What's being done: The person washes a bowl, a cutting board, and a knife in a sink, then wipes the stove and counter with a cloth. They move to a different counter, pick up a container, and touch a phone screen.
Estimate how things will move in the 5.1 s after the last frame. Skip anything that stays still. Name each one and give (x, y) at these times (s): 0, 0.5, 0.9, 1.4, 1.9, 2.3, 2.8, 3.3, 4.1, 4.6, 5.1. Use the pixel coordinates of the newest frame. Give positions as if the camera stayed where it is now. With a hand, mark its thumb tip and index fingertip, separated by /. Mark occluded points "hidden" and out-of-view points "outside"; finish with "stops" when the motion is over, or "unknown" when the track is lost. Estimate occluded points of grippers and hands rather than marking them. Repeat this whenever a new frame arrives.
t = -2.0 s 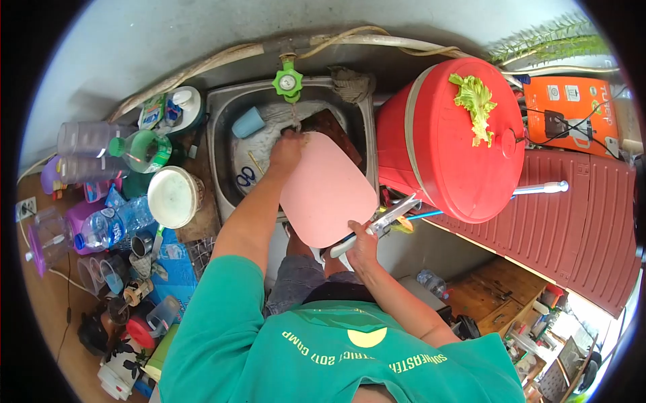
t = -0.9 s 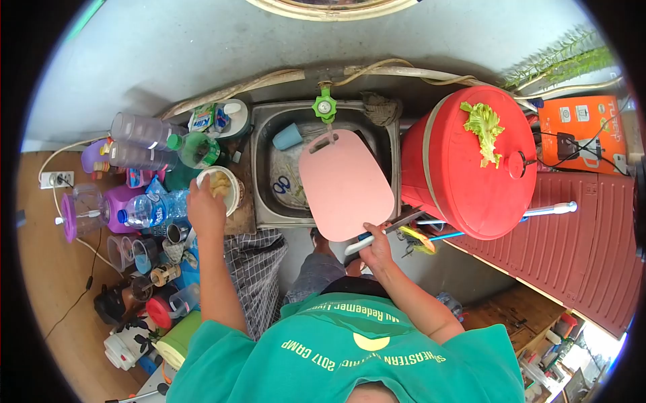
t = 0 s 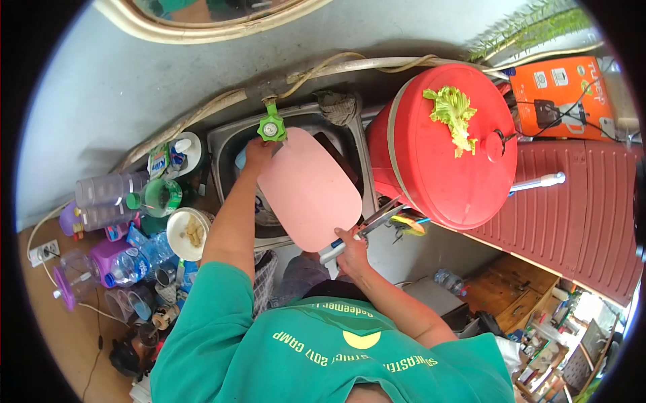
pink plastic cutting board: (309, 188) (283, 169) (257, 164) (236, 187) (251, 195) (275, 187) (307, 172) (354, 182) (424, 214) (435, 199) (444, 198)
pair of kitchen knives: (367, 226) (347, 188) (328, 159) (293, 163) (301, 142) (326, 133) (349, 138) (393, 171) (479, 217) (514, 214) (537, 254)
dark wooden cutting board: (335, 154) (335, 154) (335, 154) (335, 154) (335, 154) (335, 154) (335, 154) (335, 154) (298, 188) (296, 177) (313, 161)
left hand: (274, 136)/(273, 134) (230, 122)/(226, 127) (197, 146)/(201, 155) (183, 205)/(186, 209) (214, 235)/(214, 234) (236, 227)/(233, 224) (260, 181)/(258, 178) (296, 158)/(290, 157) (280, 213)/(265, 207) (266, 211)/(256, 198) (275, 184)/(272, 165)
right hand: (336, 229)/(342, 221) (321, 203)/(327, 202) (308, 170)/(312, 167) (280, 170)/(287, 175) (292, 153)/(300, 149) (325, 150)/(333, 139) (353, 159)/(360, 153) (382, 193)/(386, 183) (455, 225)/(462, 232) (475, 218)/(481, 233) (495, 233)/(500, 240)

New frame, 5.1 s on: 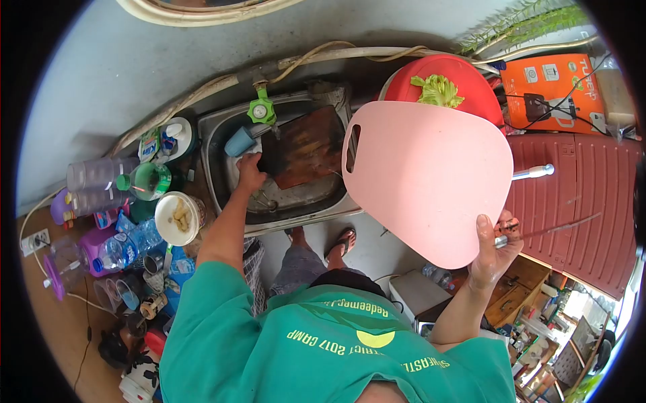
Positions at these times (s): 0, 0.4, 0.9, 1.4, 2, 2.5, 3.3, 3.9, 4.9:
pink plastic cutting board: (429, 177) (436, 178) (446, 186) (447, 197) (433, 180) (408, 175) (387, 177) (382, 181) (397, 182)
pair of kitchen knives: (525, 235) (532, 242) (541, 228) (526, 212) (509, 207) (499, 202) (480, 198) (475, 186) (489, 225)
dark wooden cutting board: (302, 148) (313, 137) (282, 167) (284, 169) (296, 154) (289, 160) stops
yellow sponge: (182, 216) (182, 216) (182, 216) (182, 216) (182, 216) (182, 216) (182, 216) (176, 208) (279, 147)
left hand: (264, 171)/(261, 152) (273, 158)/(272, 139) (238, 194)/(233, 181) (268, 211)/(265, 212) (268, 184)/(257, 168) (261, 192)/(253, 177) (279, 188)/(280, 175) (174, 211)/(174, 203) (302, 172)/(304, 164)
right hand: (482, 213)/(486, 220) (488, 221)/(496, 230) (499, 217)/(504, 226) (489, 216)/(499, 231) (475, 207)/(482, 225) (457, 203)/(463, 213) (435, 200)/(440, 196) (436, 192)/(446, 205) (440, 213)/(444, 211)

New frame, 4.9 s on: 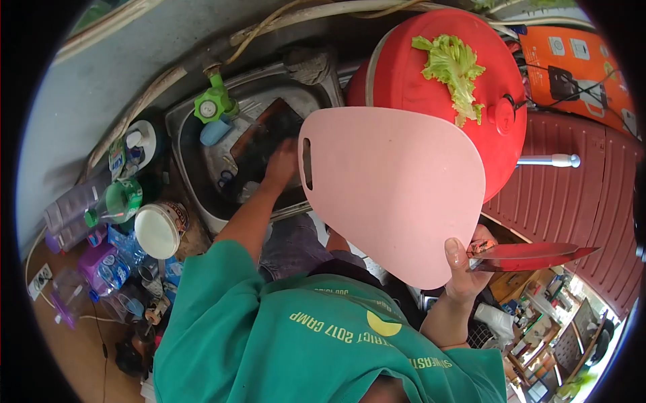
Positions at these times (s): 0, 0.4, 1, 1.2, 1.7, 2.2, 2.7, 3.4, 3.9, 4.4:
pink plastic cutting board: (394, 189) (397, 202) (411, 212) (417, 220) (399, 239) (398, 229) (392, 215) (391, 209) (419, 229) (428, 257)
pair of kitchen knives: (510, 258) (514, 258) (519, 271) (527, 266) (521, 247) (513, 259) (508, 260) (516, 272) (533, 288) (540, 282)
dark wooden cutting board: (268, 141) (268, 141) (268, 141) (268, 141) (268, 141) (268, 141) (273, 143) (272, 137) (272, 154) (257, 158)
yellow sponge: (258, 129) (291, 108) (306, 149) (249, 167) (157, 226) (162, 228) stops
left hand: (288, 153)/(290, 144) (281, 119)/(284, 108) (293, 152)/(302, 142) (247, 176)/(249, 167) (154, 246)/(142, 242) (256, 101)/(261, 98) (244, 182)/(234, 171) (236, 173)/(228, 160) (227, 185)/(222, 169) (241, 204)/(239, 202)
right hand: (450, 236)/(455, 230) (462, 247)/(471, 240) (466, 261)/(480, 246) (476, 258)/(493, 263) (469, 255)/(478, 257) (465, 257)/(471, 257) (458, 248)/(462, 242) (461, 255)/(472, 250) (487, 271)/(502, 259) (490, 282)/(499, 286)

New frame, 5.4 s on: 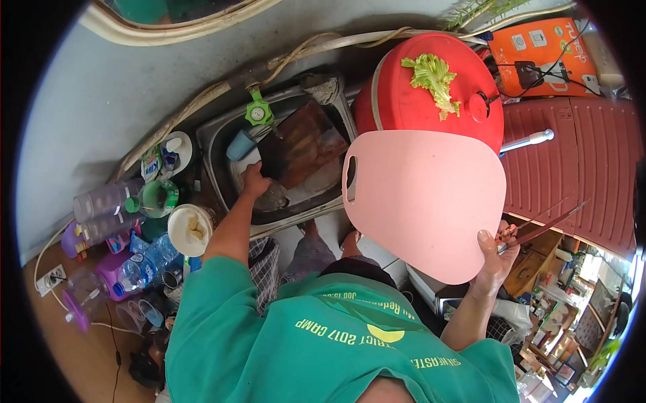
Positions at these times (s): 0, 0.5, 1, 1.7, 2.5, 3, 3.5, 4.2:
pink plastic cutting board: (426, 201) (441, 224) (470, 285) (474, 299) (423, 248) (431, 244) (459, 267) (513, 328)
pair of kitchen knives: (528, 230) (533, 267) (519, 305) (518, 305) (490, 266) (492, 271) (497, 310) (505, 356)
dark wooden cutting board: (301, 144) (316, 129) (300, 156) (318, 249) (452, 275) (456, 263) (465, 273) (511, 330)
green tap knob: (257, 113) (257, 113) (257, 113) (257, 113) (257, 113) (257, 113) (272, 118) (328, 167)
left hand: (270, 177)/(263, 160) (286, 161)/(282, 147) (264, 184)/(253, 173) (241, 260)/(232, 248) (349, 238)/(362, 209) (370, 204)/(394, 180) (284, 126)/(272, 103) (353, 221)/(354, 201)
right hand: (482, 230)/(489, 223) (489, 260)/(497, 259) (499, 301)/(501, 305) (503, 305)/(505, 300) (481, 267)/(474, 246) (474, 279)/(469, 253) (486, 313)/(488, 295) (507, 356)/(509, 345)

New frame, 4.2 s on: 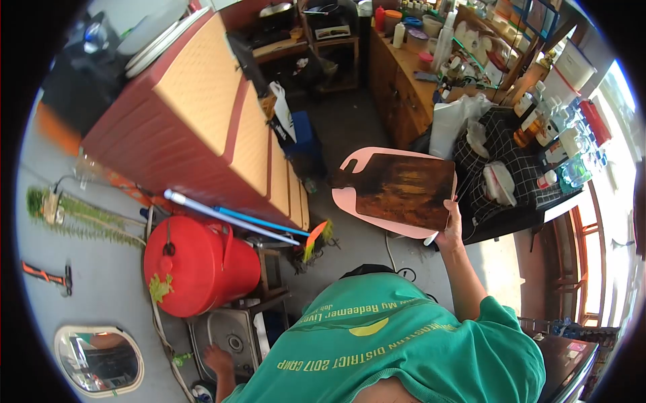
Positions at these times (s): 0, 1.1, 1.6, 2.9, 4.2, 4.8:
pink plastic cutting board: (394, 192) (354, 58) (320, 18) (261, 14) stops
pair of kitchen knives: (452, 196) (381, 70) (346, 18) (272, 1) outside outside
dark wooden cutting board: (404, 190) (357, 57) (323, 16) (260, 13) stops
grey cloth: hidden (205, 79) (205, 79) (205, 79) (192, 68) (193, 61)
left hand: (221, 351)/(215, 345) (288, 176)/(288, 179) (306, 116)/(306, 120) (266, 71)/(264, 75) (179, 58)/(181, 62) (176, 53)/(178, 54)
right hand: (447, 199)/(437, 186) (380, 58)/(377, 59) (343, 9)/(339, 11) (266, 6)/(266, 7) stops

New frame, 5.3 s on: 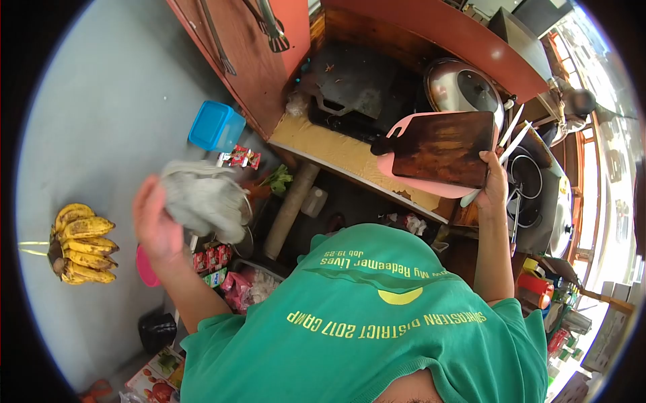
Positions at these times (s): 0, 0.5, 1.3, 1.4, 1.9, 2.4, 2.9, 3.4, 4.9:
pink plastic cutting board: (437, 154) (442, 170) (448, 185) (451, 188) (455, 204) (449, 201) (460, 222) (475, 245) (485, 265)
pair of kitchen knives: (504, 149) (512, 176) (507, 210) (513, 211) (518, 226) (513, 222) (523, 247) (532, 274) (542, 294)
dark wooden cutting board: (441, 148) (447, 166) (454, 187) (457, 190) (462, 206) (456, 204) (466, 226) (479, 250) (491, 273)
grey cloth: (204, 198) (334, 151) (365, 156) (367, 166) (354, 159) (345, 153) (335, 144) (333, 141) (420, 201)
left hand: (155, 185)/(161, 173) (301, 128)/(304, 134) (381, 162)/(378, 151) (367, 169)/(373, 161) (351, 159)/(355, 151) (342, 160)/(348, 150) (351, 142)/(346, 134) (335, 139)/(332, 133) (420, 196)/(426, 190)
right hand: (483, 150)/(479, 143) (489, 182)/(487, 170) (493, 211)/(491, 200) (494, 212)/(492, 202) (496, 233)/(494, 223) (491, 229)/(489, 220) (497, 256)/(494, 248) (505, 282)/(507, 270) (518, 308)/(518, 292)

